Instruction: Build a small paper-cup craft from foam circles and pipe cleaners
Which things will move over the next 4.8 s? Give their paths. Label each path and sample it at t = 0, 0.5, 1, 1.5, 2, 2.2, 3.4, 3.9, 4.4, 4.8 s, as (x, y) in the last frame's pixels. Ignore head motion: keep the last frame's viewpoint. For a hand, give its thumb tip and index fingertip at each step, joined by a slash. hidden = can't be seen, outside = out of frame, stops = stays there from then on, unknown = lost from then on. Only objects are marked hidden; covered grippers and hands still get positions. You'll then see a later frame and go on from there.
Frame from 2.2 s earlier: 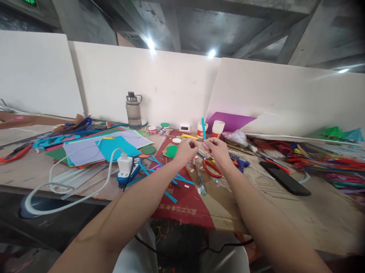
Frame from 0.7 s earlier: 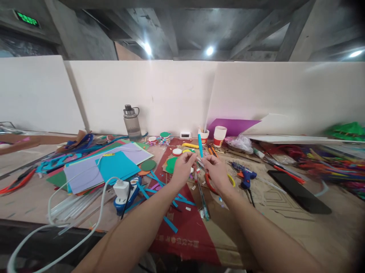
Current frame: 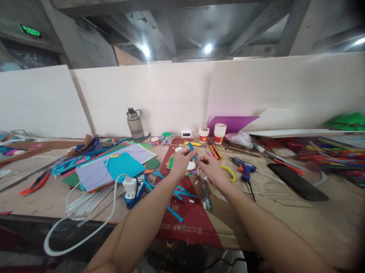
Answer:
narrow blue paper strip: (192, 150) (191, 155) (194, 160) (199, 168) (199, 169) (199, 167) (200, 159) (194, 158) (189, 152) (185, 151)
red and yellow handled scissors: (224, 172) (224, 172) (224, 172) (224, 172) (224, 172) (224, 172) (224, 172) (224, 172) (214, 167) (205, 162)
left hand: (198, 150)/(197, 154) (193, 145)/(193, 149) (200, 152)/(197, 158) (206, 159)/(207, 164) (207, 161)/(207, 164) (207, 160)/(207, 162) (205, 155)/(204, 158) (199, 152)/(197, 155) (190, 149)/(191, 151) (186, 146)/(188, 149)
right hand: (195, 161)/(198, 165) (193, 164)/(196, 167) (199, 155)/(199, 153) (204, 153)/(204, 157) (204, 153)/(205, 157) (204, 153)/(205, 156) (205, 151)/(206, 154) (211, 163)/(214, 163) unknown

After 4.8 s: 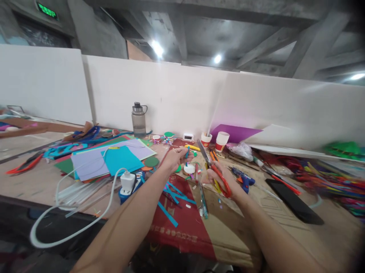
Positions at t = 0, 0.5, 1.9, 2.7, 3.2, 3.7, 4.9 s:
narrow blue paper strip: (187, 153) (188, 153) (191, 155) (190, 154) (190, 155) (186, 153) (212, 168)
red and yellow handled scissors: (212, 167) (213, 172) (211, 174) (211, 174) (210, 175) (217, 176) (220, 188)
left hand: (189, 149)/(190, 151) (190, 148)/(192, 151) (194, 152)/(193, 154) (193, 153)/(192, 156) (193, 153)/(192, 156) (188, 148)/(188, 150) (215, 171)/(212, 175)
right hand: (205, 172)/(205, 165) (204, 176)/(209, 178) (208, 171)/(210, 189) (206, 172)/(210, 184) (206, 174)/(208, 183) (209, 173)/(214, 175) (214, 164)/(213, 168)

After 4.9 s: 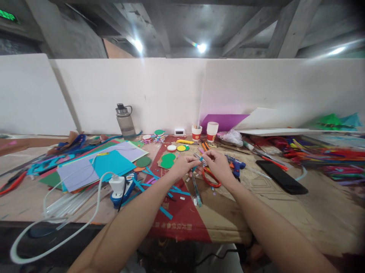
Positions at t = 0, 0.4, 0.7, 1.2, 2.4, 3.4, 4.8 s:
left hand: (204, 162)/(202, 166) (202, 157)/(201, 162) (203, 158)/(202, 164) (201, 158)/(198, 163) (202, 165)/(199, 170) (199, 151)/(199, 160) (204, 161)/(203, 167)
right hand: (203, 155)/(203, 159) (202, 159)/(199, 159) (202, 160)/(201, 161) (203, 167)/(202, 178) (209, 155)/(210, 154) (204, 162)/(198, 164) (202, 157)/(202, 156)

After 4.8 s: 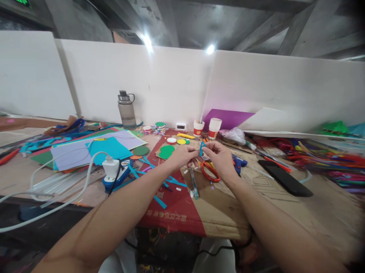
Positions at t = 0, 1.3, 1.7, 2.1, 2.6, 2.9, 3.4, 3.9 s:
left hand: (204, 153)/(202, 159) (203, 156)/(203, 162) (203, 157)/(202, 163) (204, 158)/(203, 164) (203, 159)/(202, 161) (209, 153)/(206, 157) (206, 156)/(203, 161) (199, 149)/(196, 153)

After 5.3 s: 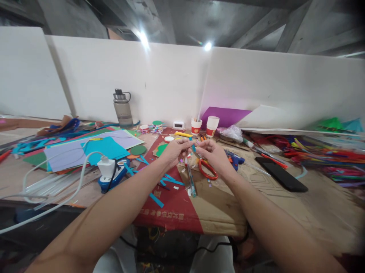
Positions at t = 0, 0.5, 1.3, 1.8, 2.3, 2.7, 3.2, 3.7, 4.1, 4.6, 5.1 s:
narrow blue paper strip: (193, 147) (186, 139) (175, 146) (174, 149) (173, 149) (173, 150) (174, 148) (176, 144) (175, 133) (193, 142) (195, 142)
red and yellow handled scissors: (206, 167) (205, 163) (201, 156) (202, 158) (202, 158) (203, 159) (203, 157) (204, 149) (200, 154) (210, 138) (206, 139)
left hand: (198, 142)/(192, 147) (186, 138)/(185, 139) (177, 143)/(175, 143) (177, 146)/(173, 144) (176, 147)/(174, 144) (177, 147)/(174, 144) (178, 146)/(174, 143) (180, 141)/(175, 140) (175, 129)/(172, 131) (193, 137)/(187, 140) (197, 141)/(193, 143)
right hand: (197, 149)/(200, 148) (206, 166)/(205, 159) (200, 158)/(194, 149) (202, 160)/(194, 152) (202, 159)/(195, 152) (202, 159)/(196, 152) (204, 158)/(198, 149) (202, 154)/(198, 143) (195, 155)/(193, 148) (195, 148)/(205, 135) (195, 146)/(202, 135)

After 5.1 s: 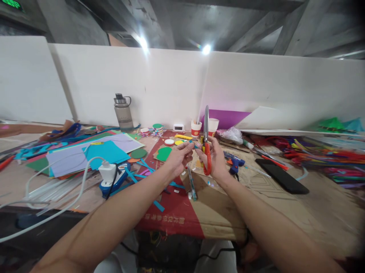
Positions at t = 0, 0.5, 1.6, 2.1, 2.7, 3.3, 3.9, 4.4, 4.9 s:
narrow blue paper strip: (195, 145) (192, 149) (183, 135) (183, 134) (183, 135) (198, 147) (197, 145) (198, 146) (184, 139)
red and yellow handled scissors: (206, 142) (203, 146) (197, 155) (197, 156) (196, 155) (210, 139) (211, 142) (211, 142) (205, 150)
left hand: (197, 144)/(193, 146) (197, 152)/(196, 152) (182, 134)/(180, 135) (182, 134)/(180, 136) (182, 134)/(180, 136) (198, 145)/(196, 148) (200, 148)/(197, 149) (199, 144)/(194, 148) (184, 136)/(181, 139)
right hand: (195, 150)/(201, 138) (193, 155)/(199, 144) (189, 159)/(190, 157) (189, 159)/(190, 157) (188, 159)/(189, 156) (199, 148)/(205, 136) (200, 148)/(207, 139) (201, 147)/(206, 139) (197, 152)/(198, 148)

